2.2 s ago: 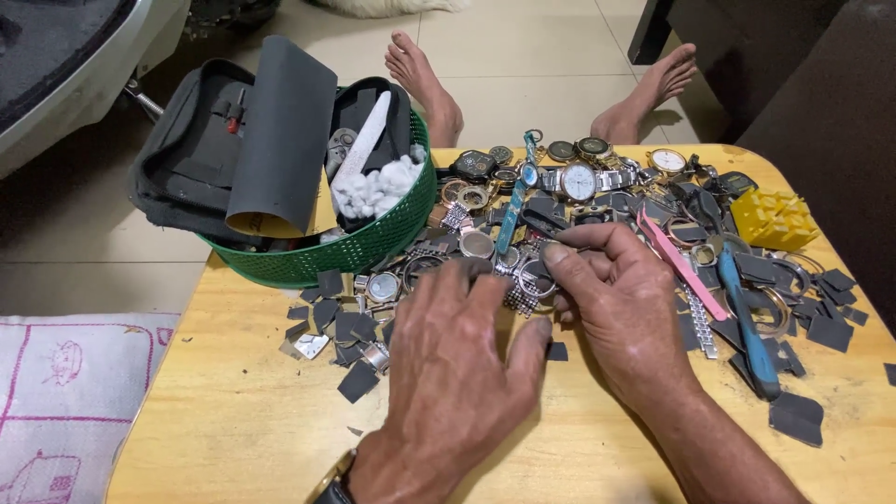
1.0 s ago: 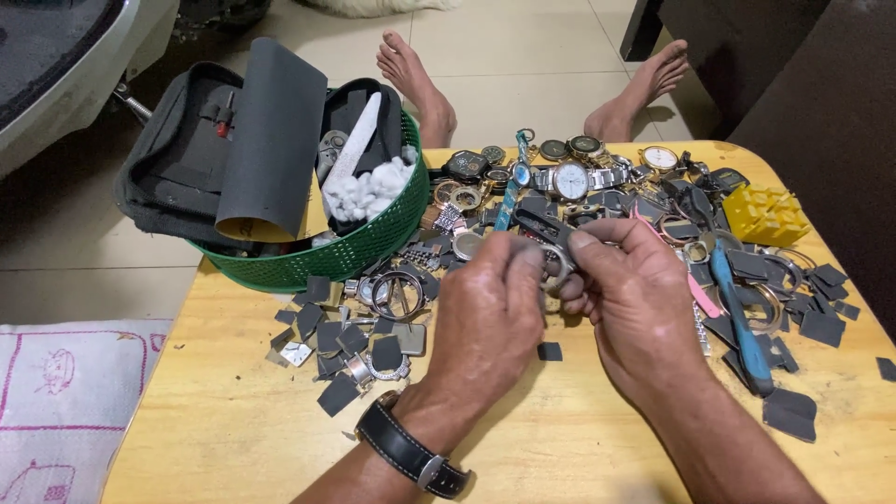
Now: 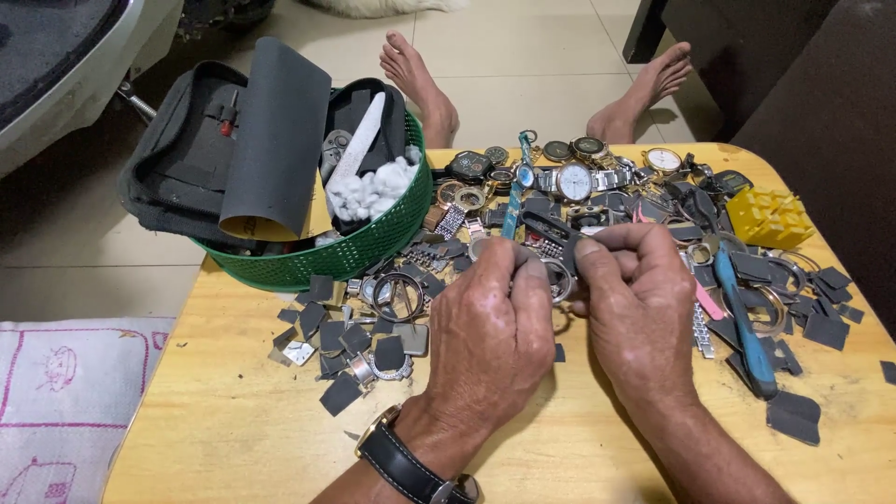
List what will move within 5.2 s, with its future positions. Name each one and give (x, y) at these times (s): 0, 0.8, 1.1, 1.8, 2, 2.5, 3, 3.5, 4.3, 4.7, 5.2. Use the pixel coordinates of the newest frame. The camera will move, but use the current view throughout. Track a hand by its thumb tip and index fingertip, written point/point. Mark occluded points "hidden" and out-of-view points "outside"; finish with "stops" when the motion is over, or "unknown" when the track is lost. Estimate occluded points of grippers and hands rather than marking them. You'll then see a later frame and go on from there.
silver watch case with metal band: (552, 279) (526, 272) (523, 272) (524, 266) (520, 267) (514, 265) (501, 266) (511, 265) (521, 268) (538, 275) (522, 269)
small dark sandpaper piece: (571, 252) hidden hidden (547, 232) (540, 230) (519, 229) (499, 228) (509, 240) (535, 263) (549, 259) (536, 264)
left hand: (529, 271)/(536, 282) (516, 274)/(519, 274) (513, 274)/(509, 274) (498, 256)/(513, 221) (496, 257)/(506, 221) (493, 241)/(492, 238) (473, 228)/(489, 236) (485, 244)/(519, 257) (506, 254)/(519, 240) (527, 258)/(542, 262) (495, 251)/(511, 256)
right hand: (586, 252)/(592, 243) (552, 255)/(541, 238) (550, 258)/(520, 240) (560, 251)/(563, 227) (557, 255)/(559, 241) (531, 224)/(549, 228) (519, 244)/(512, 261) (521, 244)/(505, 245) (547, 266)/(546, 253) (563, 256)/(569, 229) (547, 265)/(546, 243)

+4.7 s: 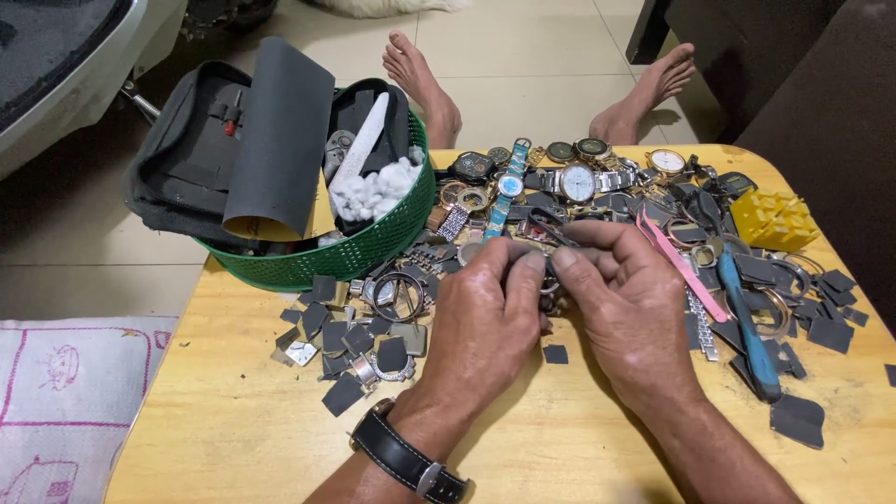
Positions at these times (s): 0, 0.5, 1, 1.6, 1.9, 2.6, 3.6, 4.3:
silver watch case with metal band: (540, 274) (525, 269) (544, 267) (521, 271) (528, 266) (516, 261) (535, 274) (522, 268)
small dark sandpaper piece: (552, 259) (539, 264) (558, 247) (525, 266) (543, 263) (530, 267) (545, 252) (530, 265)
left hand: (530, 258)/(545, 262) (498, 251)/(514, 256) (523, 253)/(528, 251) (501, 260)/(513, 247) (503, 263)/(513, 243) (491, 261)/(504, 250) (511, 268)/(532, 252) (501, 255)/(513, 248)
right hand: (565, 256)/(572, 229) (550, 265)/(549, 243) (567, 244)/(567, 236) (531, 264)/(536, 254) (548, 258)/(553, 235) (540, 267)/(544, 251) (554, 247)/(561, 233) (535, 263)/(542, 249)

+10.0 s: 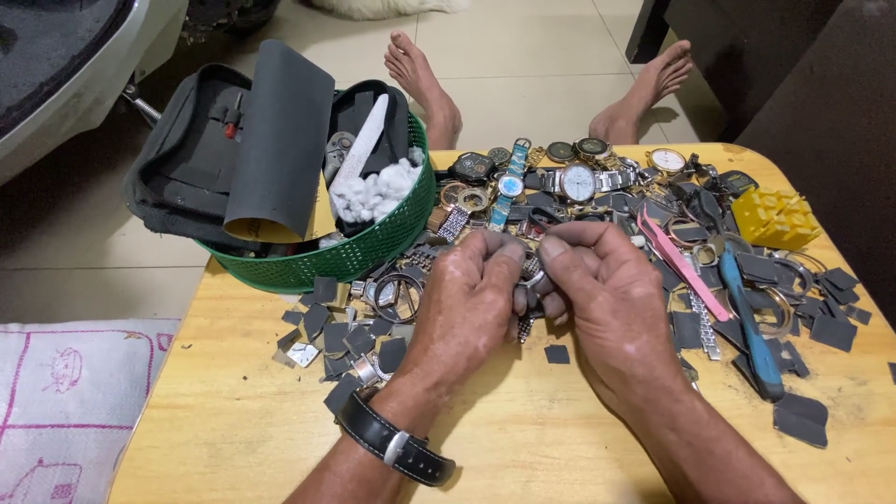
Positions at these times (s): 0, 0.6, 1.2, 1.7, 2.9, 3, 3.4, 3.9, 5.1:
left hand: (510, 249)/(526, 256) (496, 244)/(513, 248) (505, 242)/(524, 247) (501, 248)/(518, 249) (514, 243)/(522, 243) (518, 244)/(530, 249) (517, 249)/(522, 249) (529, 254)/(534, 254) (506, 251)/(508, 251)
right hand: (549, 244)/(549, 233) (536, 248)/(541, 235) (544, 248)/(547, 237) (543, 255)/(547, 242) (538, 266)/(542, 238) (550, 249)/(552, 230) (552, 259)/(545, 229) (558, 242)/(555, 223) (541, 266)/(539, 232)

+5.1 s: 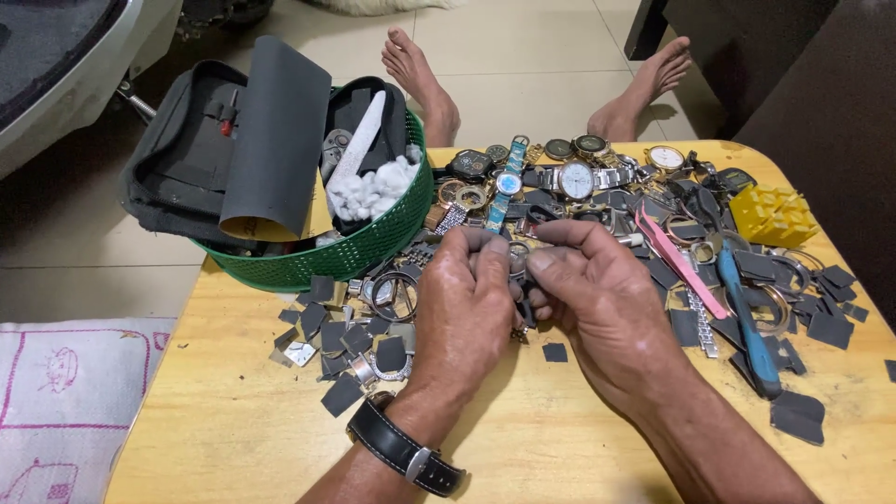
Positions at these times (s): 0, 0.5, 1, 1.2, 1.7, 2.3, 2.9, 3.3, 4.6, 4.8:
silver watch case with metal band: (517, 260) (526, 263) (521, 257) (534, 262) (534, 264) (546, 269) (549, 276) (550, 278) (525, 259) (533, 263)
small dark sandpaper piece: (529, 260) (538, 248) (538, 255) (547, 238) (542, 241) (549, 245) (551, 251) (550, 248) (538, 248) (540, 240)
left hand: (504, 250)/(507, 250) (516, 254)/(521, 249) (508, 246)/(515, 242) (525, 255)/(530, 254) (522, 254)/(528, 251) (535, 260)/(541, 258) (541, 264)/(542, 267) (540, 266)/(545, 271) (515, 251)/(517, 246) (520, 254)/(523, 252)
right hand: (540, 265)/(537, 231) (552, 250)/(542, 231) (550, 256)/(538, 234) (557, 244)/(550, 232) (558, 246)/(551, 233) (568, 237)/(550, 226) (567, 247)/(552, 229) (563, 245)/(551, 232) (550, 251)/(542, 232) (551, 244)/(545, 232)

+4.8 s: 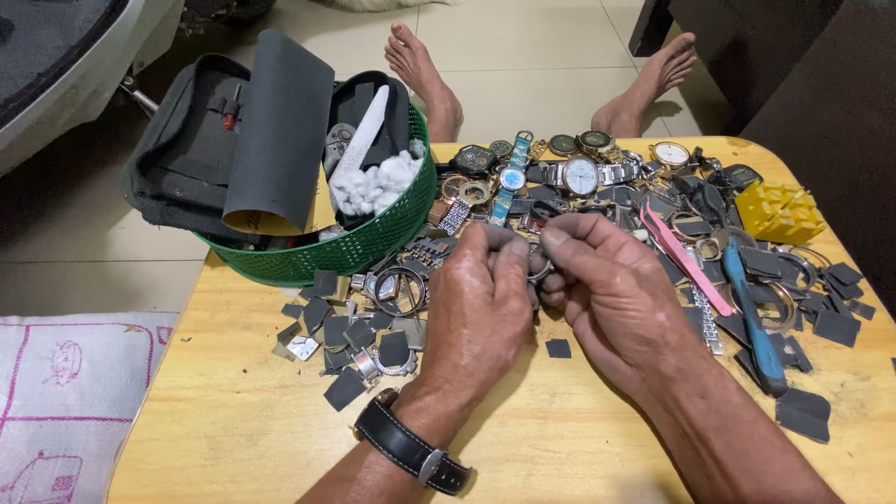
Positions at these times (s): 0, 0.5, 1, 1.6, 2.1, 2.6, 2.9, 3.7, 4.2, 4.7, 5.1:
left hand: (522, 252)/(525, 251) (526, 253)/(531, 252) (522, 251)/(525, 250) (521, 255)/(526, 261) (517, 259)/(511, 222) (510, 253)/(518, 233) (508, 252)/(513, 245) (520, 255)/(528, 250) (519, 256)/(527, 248) (525, 257)/(530, 252) (526, 251)/(535, 244)

